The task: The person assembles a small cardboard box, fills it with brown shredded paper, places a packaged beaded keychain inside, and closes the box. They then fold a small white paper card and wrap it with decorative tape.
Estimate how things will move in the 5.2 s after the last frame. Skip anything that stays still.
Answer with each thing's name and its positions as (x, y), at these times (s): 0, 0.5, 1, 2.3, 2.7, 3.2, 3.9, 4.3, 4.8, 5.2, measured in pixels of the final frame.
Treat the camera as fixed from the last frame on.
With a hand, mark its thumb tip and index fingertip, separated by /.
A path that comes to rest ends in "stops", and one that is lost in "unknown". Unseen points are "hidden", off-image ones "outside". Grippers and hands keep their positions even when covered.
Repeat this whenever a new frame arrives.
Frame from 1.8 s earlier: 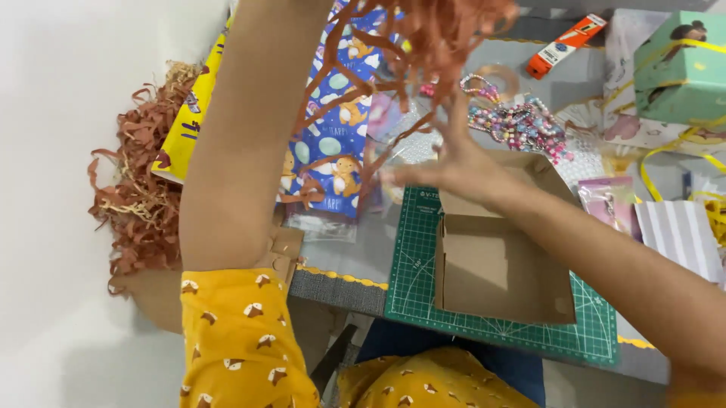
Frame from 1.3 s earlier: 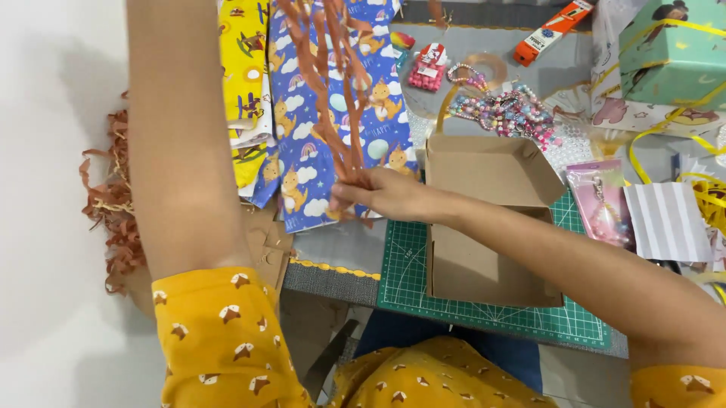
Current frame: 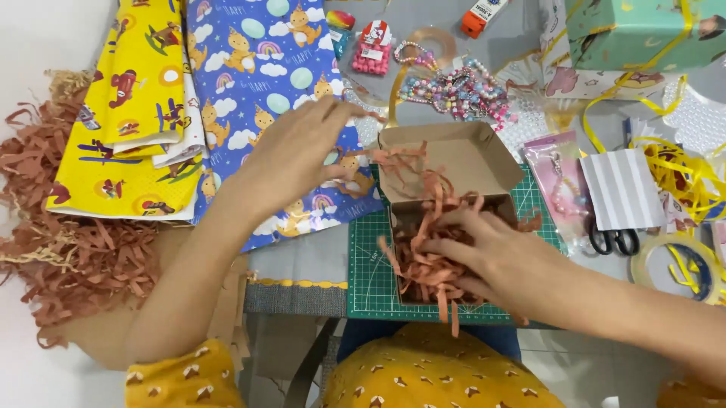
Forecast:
bunch of brown shredded paper: (448, 249) (447, 246) (441, 247) (448, 254) (450, 245) (447, 250) (445, 224) (446, 237) (431, 232) (460, 248)
small brown cardboard box: (451, 210) (451, 210) (451, 210) (451, 210) (451, 210) (451, 210) (451, 210) (438, 200) (445, 199) (457, 210)
left hand: (351, 186)/(361, 122) (343, 130)/(348, 132) (331, 169)/(346, 149) (407, 218)/(415, 195) (415, 271)/(422, 250) (392, 238)/(391, 213) (417, 263)/(425, 245) (445, 308)/(446, 274) (430, 305)/(433, 296) (427, 315)/(433, 315)
right hand: (459, 277)/(430, 240) (509, 298)/(424, 255) (481, 301)/(460, 276) (451, 232)/(452, 248) (479, 296)/(446, 266) (433, 218)/(426, 216) (469, 276)/(441, 250) (514, 303)/(521, 280) (448, 258)/(425, 241) (453, 306)/(450, 299)

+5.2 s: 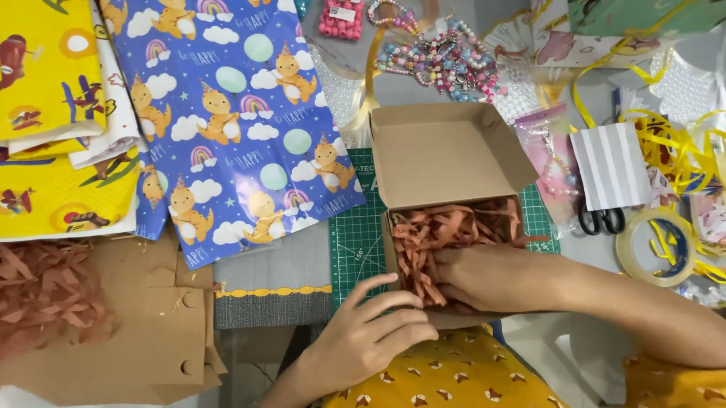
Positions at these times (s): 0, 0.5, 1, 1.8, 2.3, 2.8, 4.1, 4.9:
bunch of brown shredded paper: (451, 244) (439, 252) (446, 228) (444, 245) (466, 285) stops
small brown cardboard box: (454, 210) (446, 202) (440, 222) stops
beaded keychain in pink packet: (549, 168) (549, 168) (549, 168) (549, 168) (549, 168) (556, 168) (493, 213) (455, 216)
left hand: (427, 329)/(434, 329) (417, 312)/(429, 312) (438, 313)/(434, 296) (434, 286)/(414, 261) (385, 260)/(385, 247) (345, 252)/(340, 240) (397, 308)/(424, 222) (387, 248)/(384, 205)
right hand: (448, 307)/(443, 298) (449, 254)/(405, 232) (473, 280)/(415, 259) (474, 256)/(429, 220) (507, 307)/(477, 291) (572, 126)/(548, 121) (534, 132)/(594, 114) (471, 148)/(520, 133)

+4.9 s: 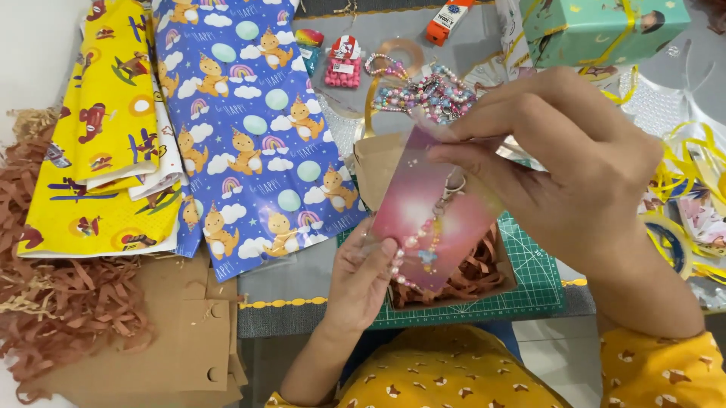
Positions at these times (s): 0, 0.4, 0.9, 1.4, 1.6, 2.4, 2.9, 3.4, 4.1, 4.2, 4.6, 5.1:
small brown cardboard box: (437, 244) (437, 244) (437, 244) (437, 244) (437, 244) (437, 244) (437, 244) (437, 244) (437, 244) (437, 244) (438, 201) (456, 237)
beaded keychain in pink packet: (437, 210) (428, 203) (424, 209) (430, 201) (420, 204) (423, 215) (435, 233) (444, 238) (435, 230) stops
left hand: (389, 249)/(386, 214) (378, 242)/(385, 206) (351, 253)/(364, 263) (387, 254)/(388, 230) (381, 241)/(397, 229) (377, 245)/(389, 235) (407, 252)/(368, 203) (412, 246)/(408, 226) (385, 219)/(353, 203) (367, 205)/(325, 180) (368, 209)/(337, 167) (357, 224)/(375, 193)
right hand: (428, 145)/(459, 131) (454, 111)/(472, 130) (475, 130)/(506, 135) (493, 137)/(523, 135) (491, 158)/(520, 154) (516, 197)/(528, 180) (498, 230)/(505, 221) (485, 239)/(493, 239) (500, 205)/(516, 191) (506, 182)/(523, 166) (510, 176)/(521, 151) (519, 205)/(518, 179)

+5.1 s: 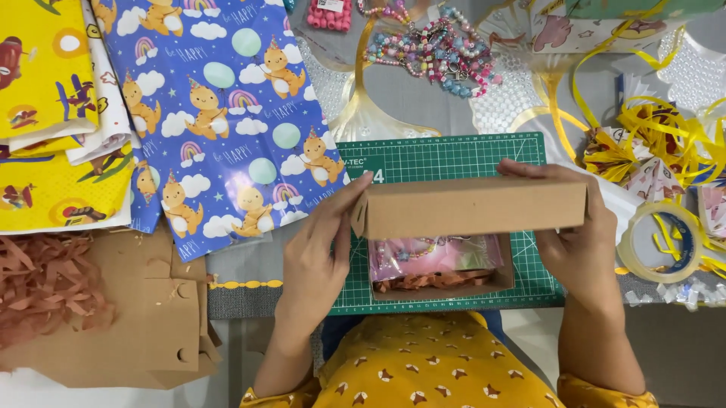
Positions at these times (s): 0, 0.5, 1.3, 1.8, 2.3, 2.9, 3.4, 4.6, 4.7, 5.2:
small brown cardboard box: (454, 232) (442, 242) (439, 242) (439, 242) (437, 250) (432, 263) (449, 239) (616, 106) stops
small pleated paper, white with blue printed side: (618, 210) (618, 210) (618, 210) (618, 210) (618, 210) (618, 210) (588, 197) (507, 244) (481, 246) (433, 245)
left hand: (341, 216)/(364, 183) (339, 241)/(350, 210) (369, 265)/(345, 201) (303, 258)/(302, 194) (381, 252)/(365, 194) (406, 353)/(361, 206) (415, 297)/(409, 180) (454, 217)/(483, 181) (469, 282)/(466, 235) (432, 302)/(435, 266)
right hand: (531, 202)/(535, 173) (531, 229)/(502, 230) (551, 277)/(566, 204) (564, 233)/(536, 186) (493, 250)/(509, 189) (508, 271)/(487, 219) (581, 227)/(586, 217) (513, 258)/(503, 252) (474, 263)/(465, 256) (436, 297)/(433, 261)

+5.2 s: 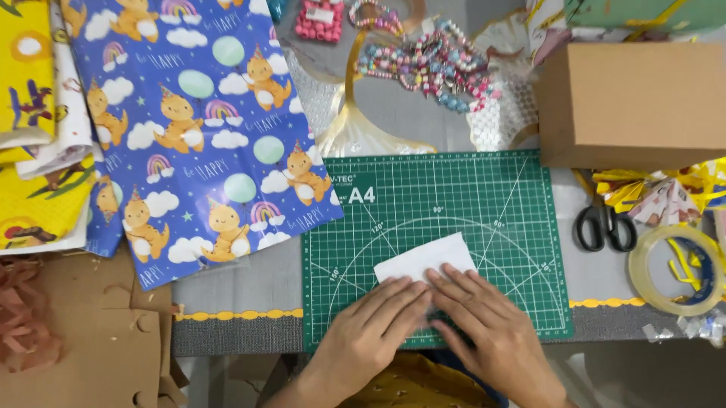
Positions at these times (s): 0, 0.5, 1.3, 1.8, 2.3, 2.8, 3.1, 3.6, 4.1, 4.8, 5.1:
small pleated paper, white with blue printed side: (425, 266) (431, 275) (433, 280) (431, 276) (430, 280) (430, 278) (428, 275) (424, 273) (420, 284) (443, 287) (420, 268)
left hand: (426, 331)/(428, 290) (425, 319)/(425, 305) (415, 321)/(419, 317) (419, 308)/(415, 291) (398, 336)/(423, 312) (388, 324)/(405, 305) (414, 318)/(403, 302) (384, 291)/(365, 286) (411, 311)/(359, 249) (418, 301)/(412, 291) (406, 302)/(411, 290)
right hand: (430, 325)/(427, 283) (447, 308)/(446, 298) (447, 324)/(443, 309) (453, 310)/(453, 294) (468, 335)/(456, 307) (471, 309)/(474, 289) (450, 317)/(452, 292) (424, 313)/(424, 287) (429, 296)/(426, 270) (466, 328)/(490, 283) (439, 310)/(442, 285)

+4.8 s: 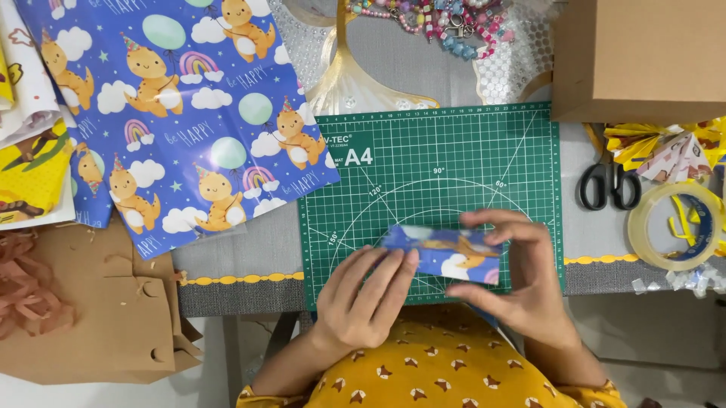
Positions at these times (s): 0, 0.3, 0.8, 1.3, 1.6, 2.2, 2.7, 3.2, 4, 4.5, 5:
small pleated paper, white with blue printed side: (442, 253) (420, 231) (422, 231) (422, 229) (423, 232) (416, 226) (441, 238) (425, 228) (427, 229) (424, 228) (420, 245)
left hand: (418, 264)/(412, 257) (406, 263)/(410, 252) (398, 259)/(405, 244) (392, 256)/(410, 243) (359, 260)/(400, 244) (416, 270)/(368, 239) (427, 255)/(423, 248) (415, 254)/(419, 247) (409, 240)/(395, 221) (400, 239)/(382, 204) (403, 251)/(401, 236)
right hand: (463, 290)/(489, 248) (437, 269)/(441, 246) (453, 254)/(449, 243) (461, 248)/(429, 244) (473, 256)/(455, 241) (456, 255)/(464, 246) (465, 280)/(481, 275) (447, 253)/(440, 241) (464, 245)/(434, 244) (463, 249)/(467, 238) (432, 250)/(431, 219)

